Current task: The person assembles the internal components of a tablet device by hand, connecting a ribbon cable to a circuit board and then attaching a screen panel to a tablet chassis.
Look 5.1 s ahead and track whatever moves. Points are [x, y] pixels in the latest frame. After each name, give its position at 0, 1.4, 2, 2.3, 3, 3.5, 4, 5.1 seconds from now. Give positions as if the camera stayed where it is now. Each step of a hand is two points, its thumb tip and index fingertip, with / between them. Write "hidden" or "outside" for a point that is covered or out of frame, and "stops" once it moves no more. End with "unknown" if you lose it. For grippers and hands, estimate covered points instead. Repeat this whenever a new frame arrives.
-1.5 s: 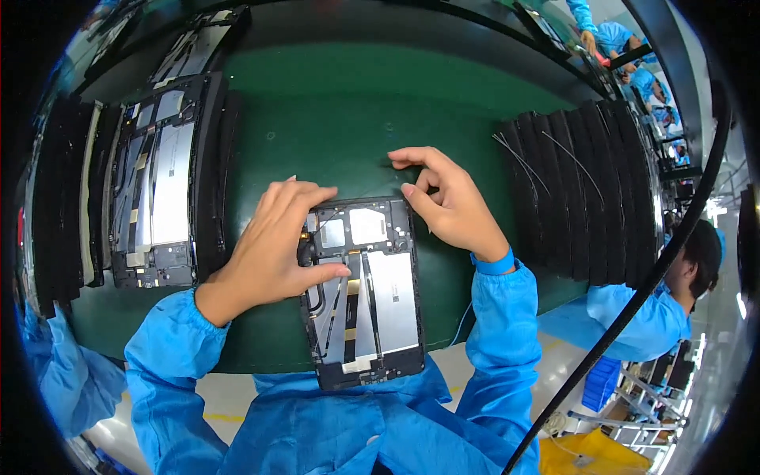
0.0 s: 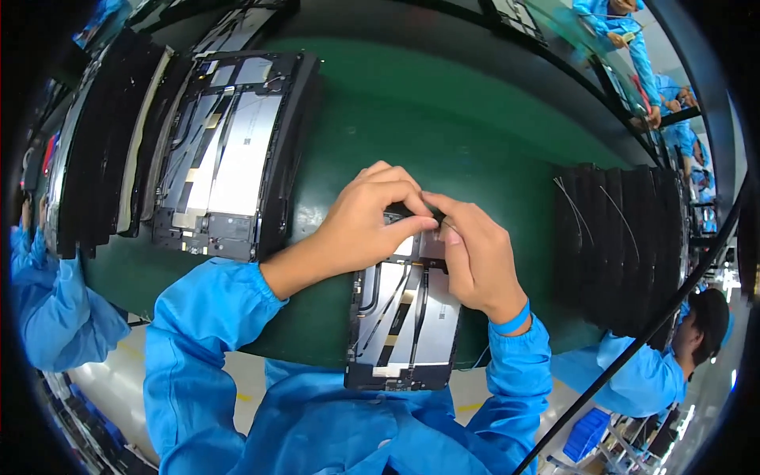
left hand: [424, 224]/[418, 217] [338, 285]/[355, 272] [334, 289]/[351, 274] [337, 285]/[353, 272] [336, 282]/[354, 270] [342, 287]/[352, 277] [342, 283]/[355, 273] [350, 277]/[354, 265]
right hand: [444, 230]/[430, 204] [453, 235]/[452, 246] [450, 237]/[445, 243] [447, 239]/[443, 243] [444, 259]/[448, 275] [438, 255]/[453, 272] [442, 262]/[457, 280] [434, 282]/[456, 295]

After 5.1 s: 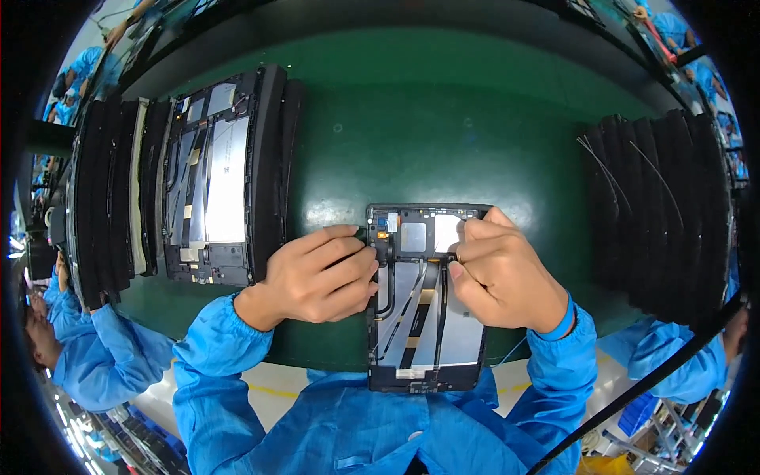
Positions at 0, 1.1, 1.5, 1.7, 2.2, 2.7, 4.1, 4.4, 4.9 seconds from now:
black ribbon cable with gold patches: [420, 315] [420, 315] [420, 315] [420, 315] [420, 315] [420, 315] [421, 317] [416, 310] [407, 351]
left hand: [366, 279]/[368, 267] [366, 288]/[376, 272] [367, 279]/[376, 268] [374, 284]/[383, 273] [387, 284]/[417, 283] [379, 289]/[395, 282] [431, 325]/[432, 305] [434, 311]/[432, 291] [445, 295]/[463, 270]
right hand: [454, 277]/[481, 288] [464, 300]/[486, 302] [471, 276]/[497, 284] [477, 264]/[493, 271] [484, 249]/[489, 267] [481, 255]/[487, 273] [481, 258]/[486, 281] stops

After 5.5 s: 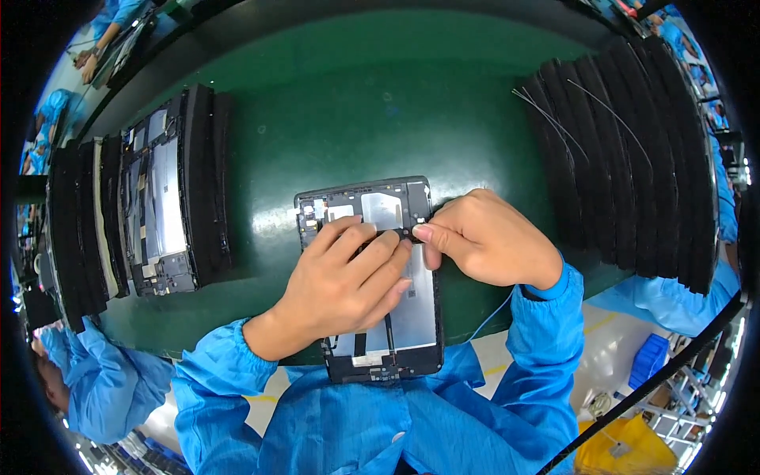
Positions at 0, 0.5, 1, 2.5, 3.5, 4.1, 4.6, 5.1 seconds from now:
right hand: [419, 234]/[440, 260] [405, 216]/[402, 224] [389, 209]/[375, 196] [433, 231]/[392, 200] [400, 221]/[387, 208] [398, 221]/[387, 207] [430, 233]/[384, 188] [429, 233]/[385, 196]

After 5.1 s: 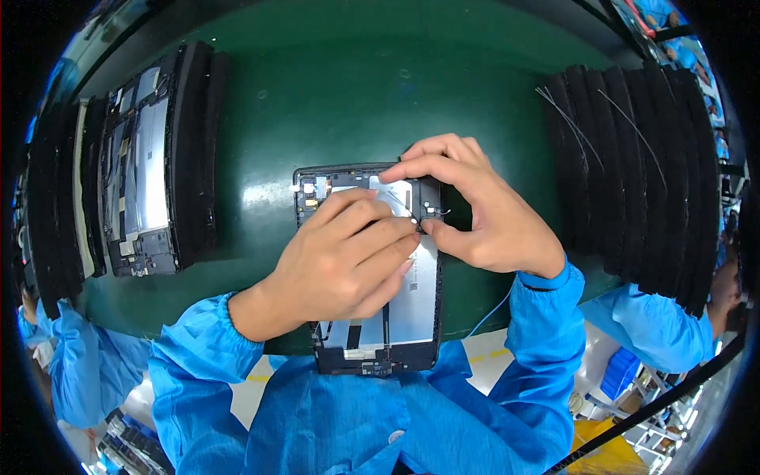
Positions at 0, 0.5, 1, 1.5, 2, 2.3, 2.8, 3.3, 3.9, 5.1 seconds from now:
black ribbon cable with gold patches: [354, 330] [354, 330] [366, 288] [372, 284] [370, 280] [372, 280] [369, 283] [366, 288] [366, 288] [363, 306]
left hand: [390, 261]/[410, 239] [337, 271]/[335, 254] [356, 285]/[362, 263] [350, 290]/[363, 274] [350, 278]/[365, 268] [353, 279]/[365, 269] [354, 282]/[366, 270] [348, 291]/[366, 257] [352, 294]/[360, 279] [334, 301]/[321, 257]
right hand: [435, 224]/[393, 180] [453, 206]/[423, 165] [455, 268]/[420, 226] [470, 255]/[429, 184] [462, 266]/[423, 212] [465, 261]/[428, 211] [464, 264]/[426, 216] [445, 265]/[407, 224] [432, 281]/[392, 240] [421, 296]/[384, 263]

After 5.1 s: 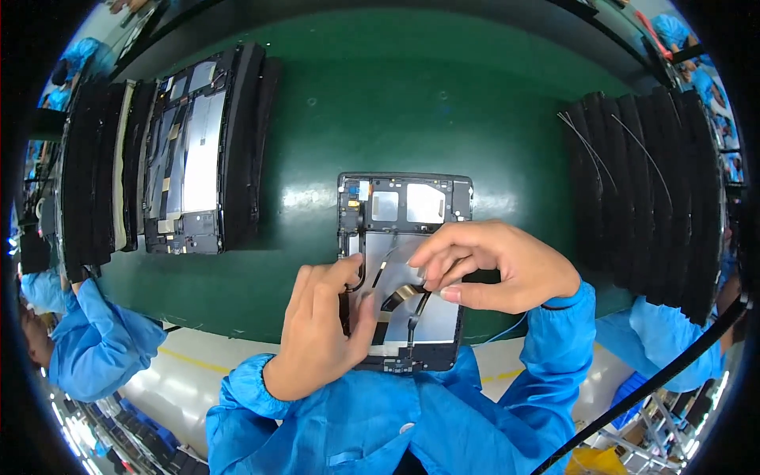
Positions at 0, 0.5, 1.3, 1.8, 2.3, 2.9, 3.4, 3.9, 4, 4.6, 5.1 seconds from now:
open tablet chassis: [404, 272] [402, 275] [402, 275] [399, 276] [395, 278] [400, 275] [394, 278] [390, 279] [389, 280] stops
left hand: [362, 299]/[358, 254] [352, 290]/[353, 265] [321, 280]/[307, 261] [332, 261]/[329, 228] [312, 256]/[312, 230] [356, 248]/[343, 207] [354, 250]/[344, 221] [358, 246]/[350, 222] [357, 241]/[350, 225] [344, 243]/[354, 229] [342, 243]/[355, 226]
right hand: [447, 297]/[415, 264] [446, 296]/[412, 265] [451, 265]/[429, 241] [439, 286]/[413, 261] [479, 272]/[460, 251] [441, 273]/[426, 258] [404, 210]/[390, 204] [386, 198]/[366, 173] [387, 195]/[367, 172] [381, 188]/[369, 175] [370, 191]/[363, 178]

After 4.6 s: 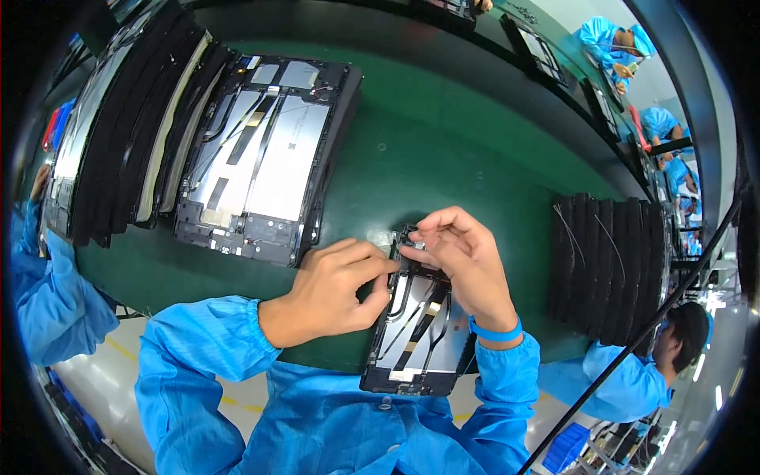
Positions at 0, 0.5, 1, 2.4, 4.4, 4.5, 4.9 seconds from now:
left hand: [379, 278]/[391, 268] [377, 278]/[393, 265] [370, 268]/[390, 259] [346, 325]/[370, 321] [340, 344]/[365, 339] [341, 342]/[366, 337] [341, 332]/[367, 325]
right hand: [427, 239]/[420, 226] [417, 239]/[413, 228] [419, 239]/[414, 228] [428, 245]/[423, 244] [417, 253]/[418, 245] [417, 253]/[417, 245] [413, 248]/[415, 245]

